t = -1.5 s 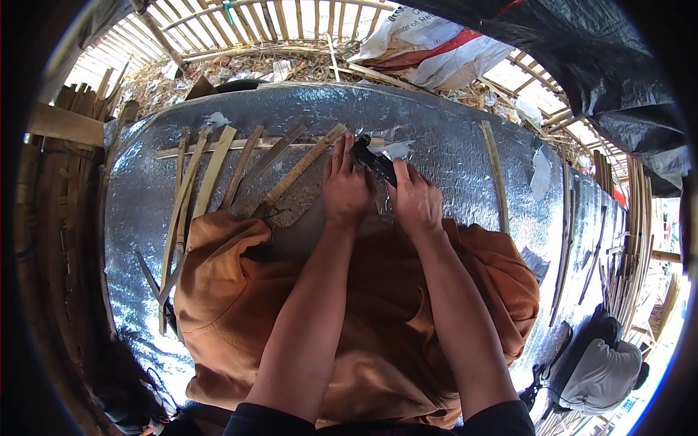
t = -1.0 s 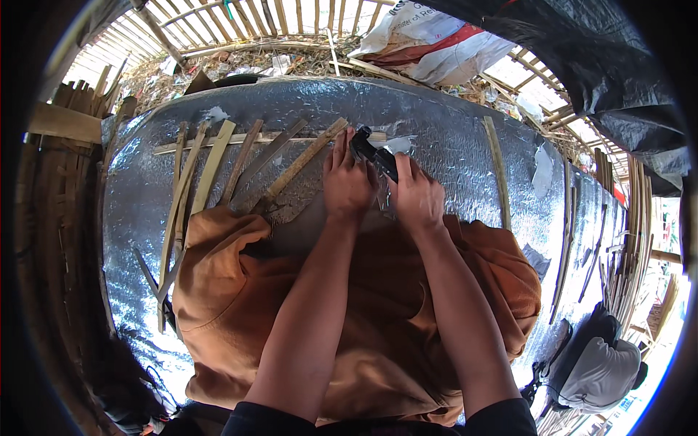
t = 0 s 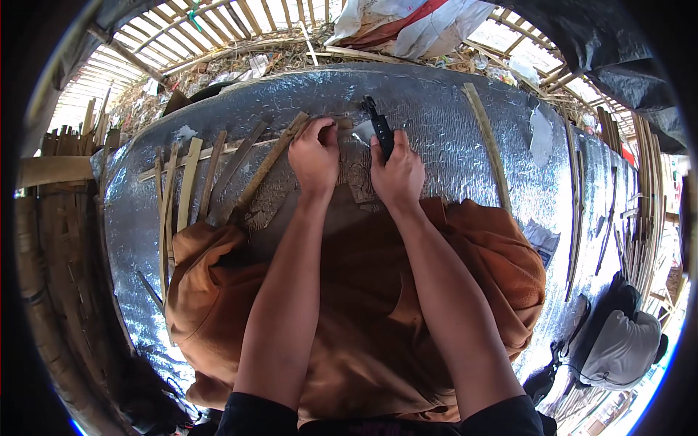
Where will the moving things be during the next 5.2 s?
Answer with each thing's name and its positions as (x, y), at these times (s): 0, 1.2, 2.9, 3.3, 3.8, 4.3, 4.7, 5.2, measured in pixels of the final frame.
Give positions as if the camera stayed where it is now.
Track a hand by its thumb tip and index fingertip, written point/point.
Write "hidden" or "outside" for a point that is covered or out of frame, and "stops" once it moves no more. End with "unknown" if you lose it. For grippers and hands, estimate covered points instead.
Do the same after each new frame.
left hand: (332, 127)/(330, 122) (334, 130)/(323, 117) (341, 152)/(327, 123) (340, 153)/(326, 126) (340, 152)/(327, 124) (339, 153)/(328, 126) (322, 134)/(321, 116) (320, 126)/(317, 118)
right hand: (375, 140)/(393, 141) (378, 143)/(395, 139) (363, 164)/(379, 155) (359, 158)/(378, 149) (358, 158)/(376, 150) (369, 142)/(384, 137) (374, 137)/(384, 143) (371, 135)/(382, 142)

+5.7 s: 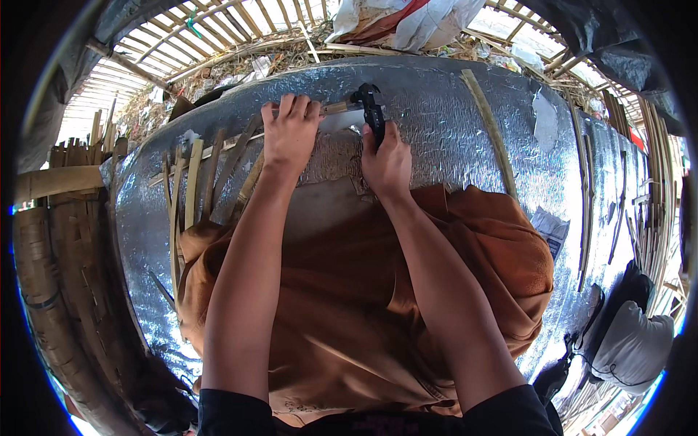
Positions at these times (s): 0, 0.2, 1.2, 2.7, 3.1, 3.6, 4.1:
left hand: (318, 120)/(314, 110) (315, 118)/(311, 110) (312, 110)/(309, 100) (325, 120)/(330, 97) (325, 125)/(327, 104) (322, 128)/(326, 113) (320, 130)/(325, 116)

